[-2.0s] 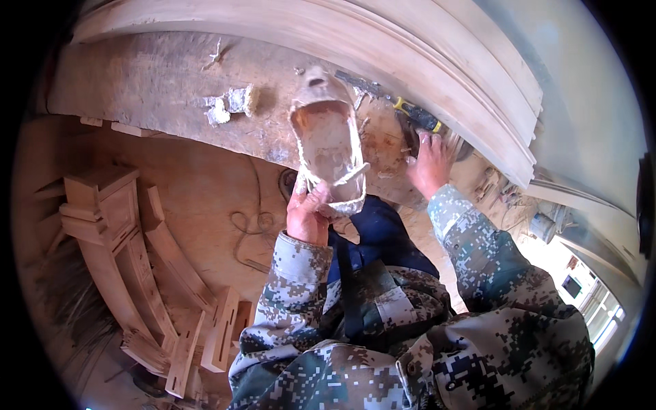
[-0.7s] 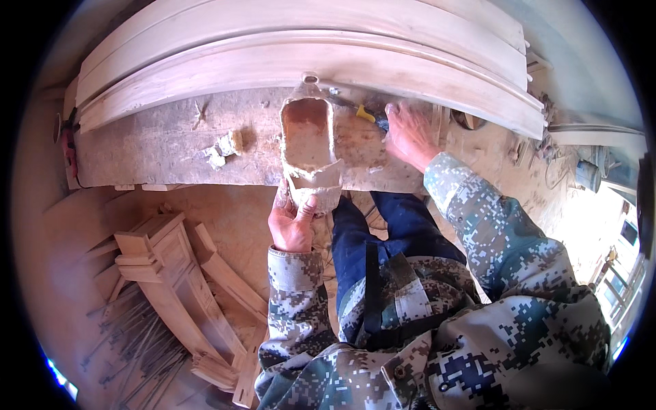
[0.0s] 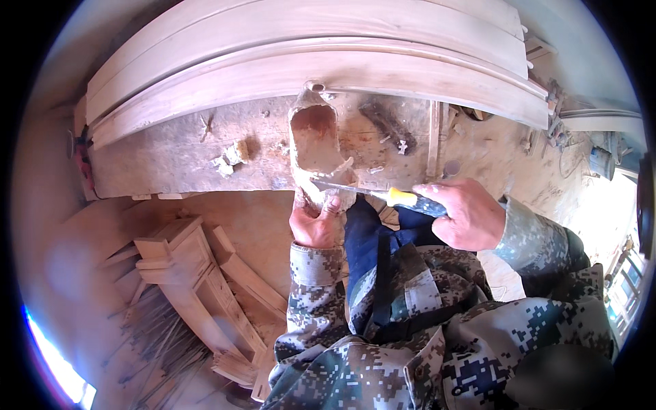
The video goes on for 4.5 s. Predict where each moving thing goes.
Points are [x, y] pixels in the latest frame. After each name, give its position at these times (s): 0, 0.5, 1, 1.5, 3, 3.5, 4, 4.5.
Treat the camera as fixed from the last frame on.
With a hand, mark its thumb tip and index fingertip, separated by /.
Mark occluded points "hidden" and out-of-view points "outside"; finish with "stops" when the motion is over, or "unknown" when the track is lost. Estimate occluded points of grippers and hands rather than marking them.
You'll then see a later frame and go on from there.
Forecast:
cut-open plastic bottle crusted with glue: [319, 149] [309, 156] [313, 151] [313, 142] [321, 156] [321, 151] [309, 153] [308, 138]
small hand saw with yellow and black handle: [391, 196] [355, 203] [356, 197] [363, 179] [397, 176] [347, 199] [375, 174] [401, 179]
left hand: [338, 194]/[316, 171] [334, 202]/[317, 183] [311, 182]/[294, 165] [300, 104]/[291, 97] [303, 169]/[292, 166] [312, 187]/[282, 171] [261, 171]/[258, 170] [267, 115]/[263, 120]
right hand: [440, 216]/[422, 191] [389, 223]/[377, 194] [395, 221]/[369, 188] [400, 207]/[371, 178] [418, 190]/[405, 171] [345, 242]/[351, 239] [385, 202]/[386, 192] [430, 183]/[413, 179]

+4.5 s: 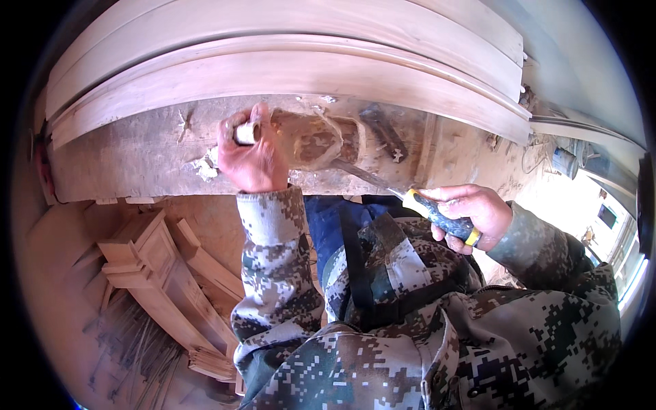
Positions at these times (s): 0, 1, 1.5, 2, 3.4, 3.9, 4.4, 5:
cut-open plastic bottle crusted with glue: [310, 140] [305, 140] [300, 134] [299, 130] [324, 149] [331, 144] [342, 147] [347, 152]
small hand saw with yellow and black handle: [410, 198] [413, 195] [409, 186] [407, 175] [404, 183] [380, 181] [380, 217] [400, 227]
left hand: [261, 107]/[254, 113] [252, 104]/[251, 115] [244, 94]/[243, 103] [244, 87]/[239, 93] [265, 116]/[268, 122] [268, 116]/[274, 121] [275, 119]/[278, 121] [278, 139]/[283, 140]
right hand: [444, 208]/[420, 197] [454, 215]/[423, 195] [454, 205]/[416, 185] [456, 194]/[416, 177] [449, 207]/[425, 184] [416, 198]/[410, 184] [402, 243]/[394, 223] [421, 272]/[403, 232]

